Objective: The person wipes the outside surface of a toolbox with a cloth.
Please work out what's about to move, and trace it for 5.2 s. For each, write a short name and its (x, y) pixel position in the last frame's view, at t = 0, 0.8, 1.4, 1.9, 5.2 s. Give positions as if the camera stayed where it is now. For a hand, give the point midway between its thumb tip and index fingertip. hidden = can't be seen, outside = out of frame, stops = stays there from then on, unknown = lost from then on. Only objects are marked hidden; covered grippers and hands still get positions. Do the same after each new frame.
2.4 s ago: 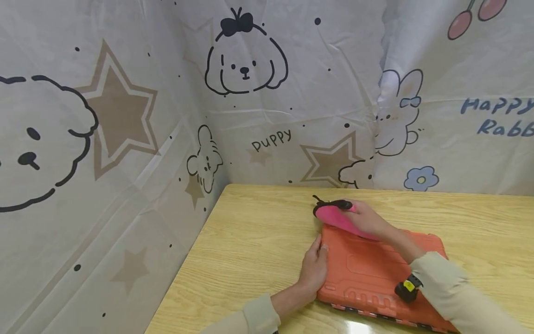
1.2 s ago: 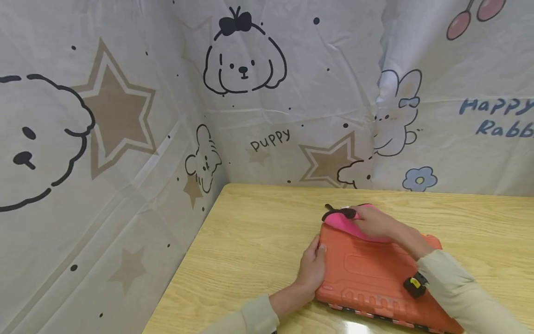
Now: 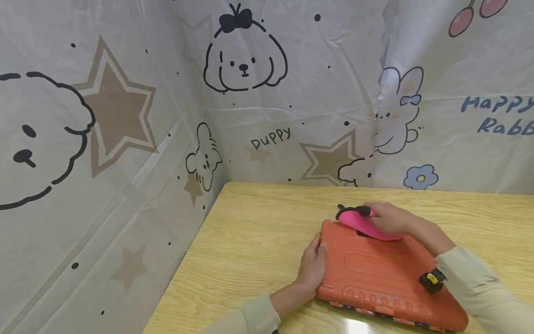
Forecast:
pink cloth with black trim: (362, 222) (391, 222) (406, 223) (424, 225) (467, 266)
right hand: (354, 214) (382, 211) (396, 211) (415, 214) (455, 256)

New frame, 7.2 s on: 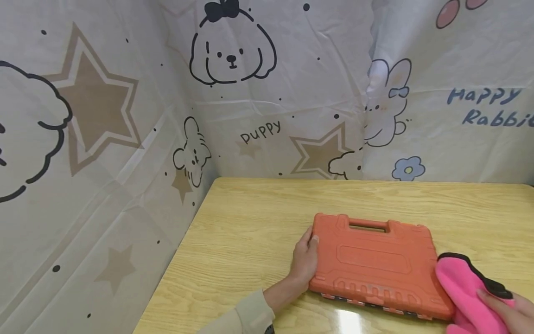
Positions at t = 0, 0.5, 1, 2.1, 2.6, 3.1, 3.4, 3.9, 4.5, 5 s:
pink cloth with black trim: hidden hidden (445, 272) (342, 261) (338, 278) (336, 287) (335, 288) (340, 294) (353, 296) (372, 297)

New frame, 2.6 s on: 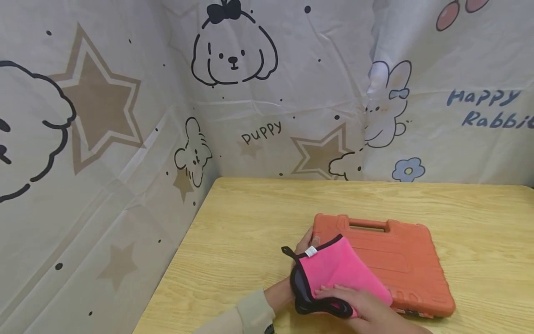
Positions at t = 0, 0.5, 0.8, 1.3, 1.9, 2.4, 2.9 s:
pink cloth with black trim: (338, 277) (336, 286) (335, 288) (340, 293) (354, 296) (372, 296) (399, 300)
right hand: (316, 298) (313, 313) (312, 315) (316, 314) (328, 306) (351, 315) (379, 323)

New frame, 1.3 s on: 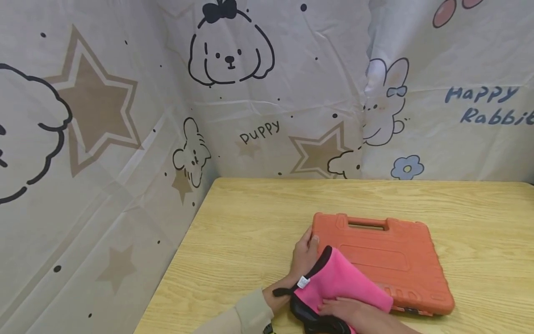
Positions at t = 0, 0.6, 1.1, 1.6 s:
pink cloth with black trim: (339, 292) (353, 294) (371, 295) (398, 299)
right hand: (316, 313) (327, 305) (350, 314) (378, 322)

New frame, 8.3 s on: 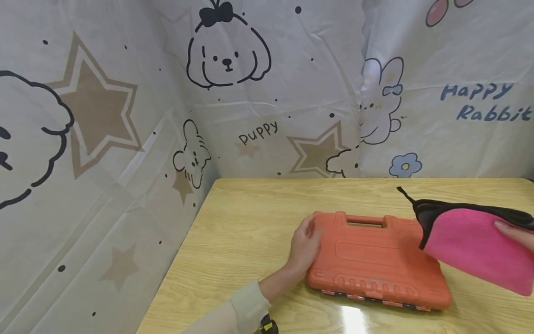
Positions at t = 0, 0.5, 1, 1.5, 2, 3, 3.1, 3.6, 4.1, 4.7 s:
pink cloth with black trim: hidden (452, 249) (434, 253) (417, 253) (370, 218) (305, 195) (298, 193) (313, 208) (319, 209) (311, 214)
left hand: (312, 217) (354, 218) (380, 233) (378, 239) (346, 212) (290, 192) (287, 191) (303, 202) (311, 215) (305, 220)

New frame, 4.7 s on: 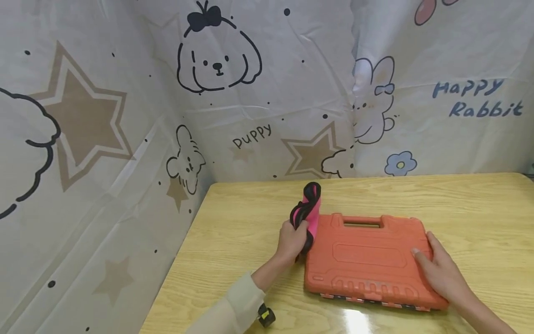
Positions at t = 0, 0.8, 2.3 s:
pink cloth with black trim: (307, 216) (303, 231) (298, 245)
left hand: (301, 223) (296, 234) (293, 239)

